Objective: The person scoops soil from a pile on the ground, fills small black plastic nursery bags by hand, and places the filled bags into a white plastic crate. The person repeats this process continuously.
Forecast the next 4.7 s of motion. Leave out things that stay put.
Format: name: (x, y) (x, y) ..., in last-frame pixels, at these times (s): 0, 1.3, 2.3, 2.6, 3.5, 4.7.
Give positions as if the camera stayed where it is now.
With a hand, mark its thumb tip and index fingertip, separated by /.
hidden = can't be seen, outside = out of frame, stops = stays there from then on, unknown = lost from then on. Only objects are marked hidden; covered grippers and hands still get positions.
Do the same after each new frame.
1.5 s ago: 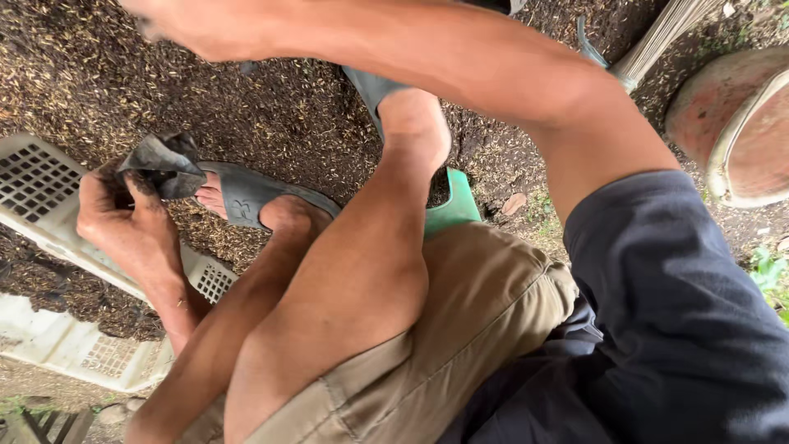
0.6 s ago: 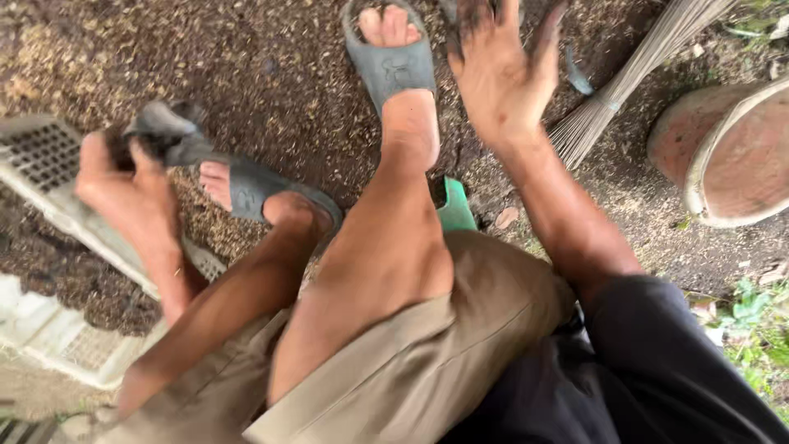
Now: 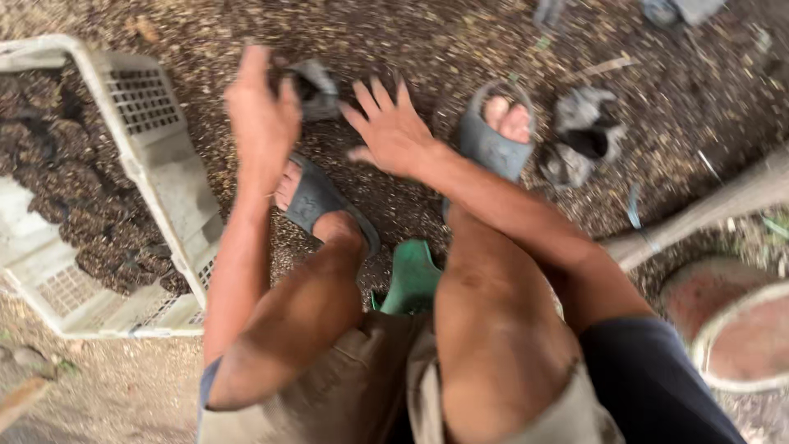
black plastic nursery bag: (312, 91) (360, 96) (363, 72) (389, 87) (384, 76) (379, 80)
left hand: (285, 75)/(277, 58) (347, 90)/(333, 88) (343, 80)/(328, 70) (379, 85)/(361, 68) (373, 82)/(359, 65) (373, 127)/(378, 97)
right hand: (352, 152)/(349, 101) (415, 141)/(405, 113) (400, 160)/(371, 126) (423, 163)/(410, 135) (405, 127)/(392, 103) (434, 114)/(400, 85)

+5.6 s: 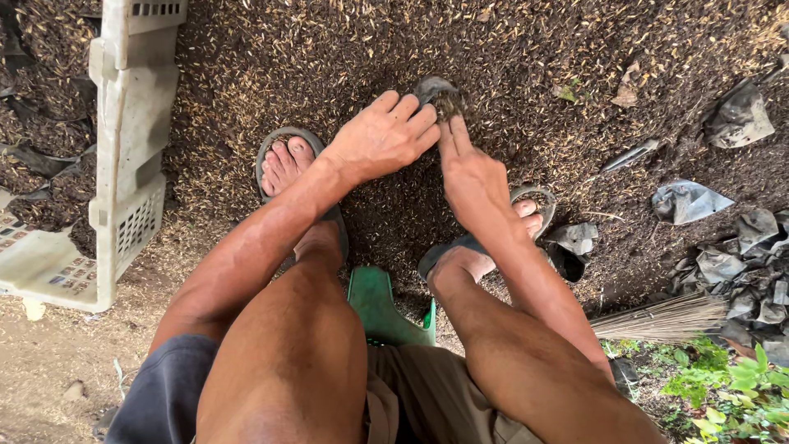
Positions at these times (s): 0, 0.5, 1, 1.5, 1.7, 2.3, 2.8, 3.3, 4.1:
black plastic nursery bag: (439, 99) (434, 100) (448, 105) (425, 99) (431, 105) (453, 106) (450, 120) (437, 103) (455, 101)
left hand: (417, 141)/(418, 132) (404, 138)/(416, 125) (431, 99)/(433, 84) (417, 92)/(414, 88) (430, 93)/(421, 83) (428, 106)/(426, 91) (429, 140)/(424, 125) (432, 128)/(425, 96) (429, 199)/(431, 200)
right hand: (465, 163)/(450, 114) (464, 143)/(450, 116) (434, 169)/(441, 144) (442, 163)/(454, 140) (419, 198)/(419, 152) (456, 141)/(437, 100) (449, 126)/(454, 101) (413, 201)/(421, 159) (462, 155)/(468, 124)

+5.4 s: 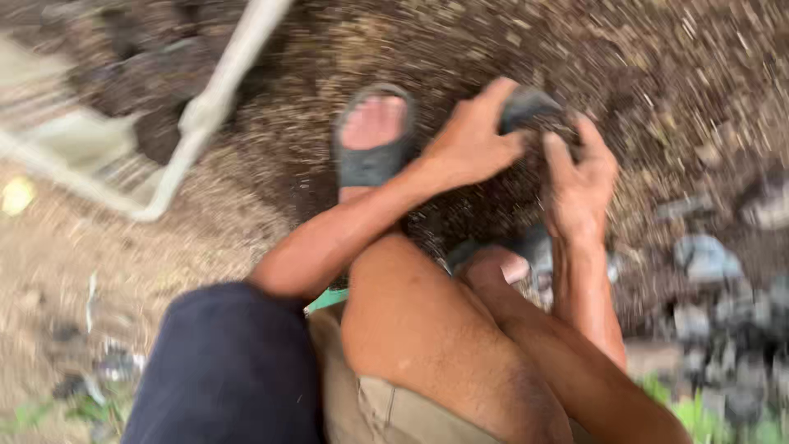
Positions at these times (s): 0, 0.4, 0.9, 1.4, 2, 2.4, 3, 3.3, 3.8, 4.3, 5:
black plastic nursery bag: (530, 113) outside hidden hidden hidden hidden hidden hidden hidden hidden hidden
black plastic nursery bag: (764, 203) (764, 203) (764, 203) (765, 192) (646, 137) (527, 147) (504, 116) (510, 110) (523, 120) (567, 76) (530, 111)
left hand: (533, 135)/(526, 99) outside outside outside (563, 91)/(586, 54) (530, 119)/(550, 98) (504, 96)/(520, 89) (509, 95)/(512, 75) (514, 109)/(519, 94) (549, 72)/(555, 50) (520, 99)/(540, 90)
right hand: (549, 134)/(556, 107) (566, 118)/(574, 72) (501, 139)/(510, 112) (786, 202)/outside (625, 180)/(640, 160) (534, 184)/(537, 163) (490, 150)/(515, 105) (499, 173)/(513, 144) (543, 154)/(533, 134) (460, 157)/(481, 115) (492, 180)/(499, 147)

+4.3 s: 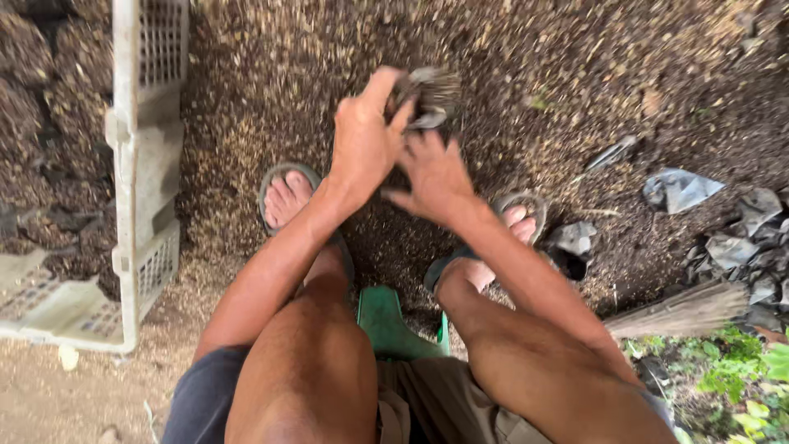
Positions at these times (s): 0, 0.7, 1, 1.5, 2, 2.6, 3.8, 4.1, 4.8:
black plastic nursery bag: (427, 99) (429, 131) (431, 138) (430, 135) (425, 142) (429, 132) (432, 135) (427, 126) (426, 135)
left hand: (410, 103)/(402, 84) (416, 126)/(429, 111) (426, 127)/(424, 121) (411, 131)/(412, 120) (418, 126)/(435, 106) (422, 128)/(424, 115) (404, 136)/(416, 117) (410, 129)/(413, 115) (401, 135)/(404, 124)
right hand: (393, 194)/(394, 152) (434, 202)/(425, 172) (449, 184)/(452, 164) (428, 180)/(425, 140) (438, 202)/(437, 170) (432, 174)/(428, 145) (439, 191)/(457, 142) (438, 182)/(426, 147) (434, 191)/(447, 142)

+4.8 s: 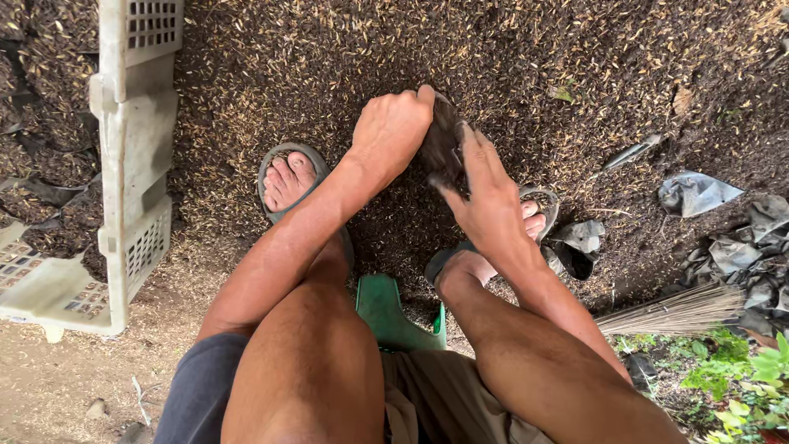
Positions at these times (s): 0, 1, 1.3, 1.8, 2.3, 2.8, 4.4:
black plastic nursery bag: (440, 121) (438, 130) (449, 125) (481, 131) (468, 134) (486, 135) hidden
left hand: (410, 118)/(414, 106) (409, 132)/(409, 122) (424, 150)/(428, 112) (503, 222)/(513, 204) (459, 158)/(446, 113) (448, 173)/(451, 159) unknown
right hand: (442, 180)/(461, 129) (444, 145)/(449, 102) (448, 141)/(451, 103) (488, 120)/(485, 97) (465, 132)/(465, 109) (502, 116)/(495, 122) (519, 164)/(534, 146)

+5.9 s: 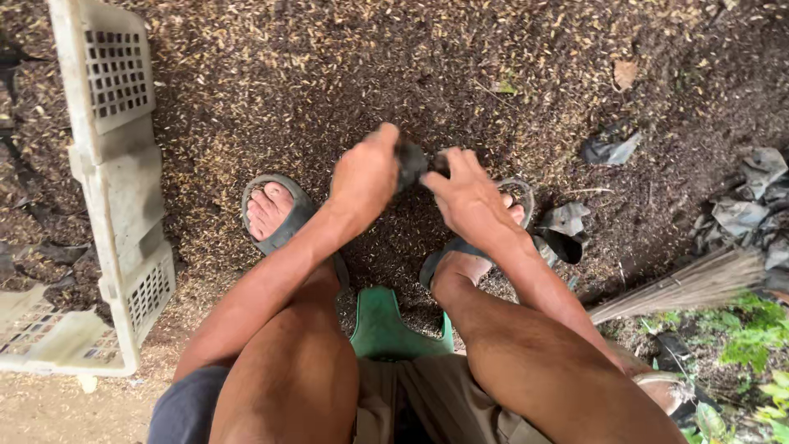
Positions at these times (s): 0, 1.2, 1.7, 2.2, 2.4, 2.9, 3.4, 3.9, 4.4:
bluish-black plastic nursery bag: (411, 164) (413, 150) (408, 148) (408, 151) (402, 147) (407, 141) (415, 139) (415, 146) (414, 146)
left hand: (392, 157)/(389, 143) (391, 167)/(397, 151) (384, 175)/(402, 144) (382, 167)/(387, 148) (374, 160)/(380, 138) (384, 154)/(380, 128) (386, 144)/(387, 124) (403, 167)/(405, 147) (400, 190)/(415, 163)
right hand: (444, 191)/(426, 176) (438, 171)/(422, 166) (438, 165)/(419, 159) (427, 176)/(407, 161) (419, 169)/(415, 141) (419, 205)/(409, 172) (440, 163)/(419, 142) (426, 203)/(443, 173) (440, 182)/(441, 174)

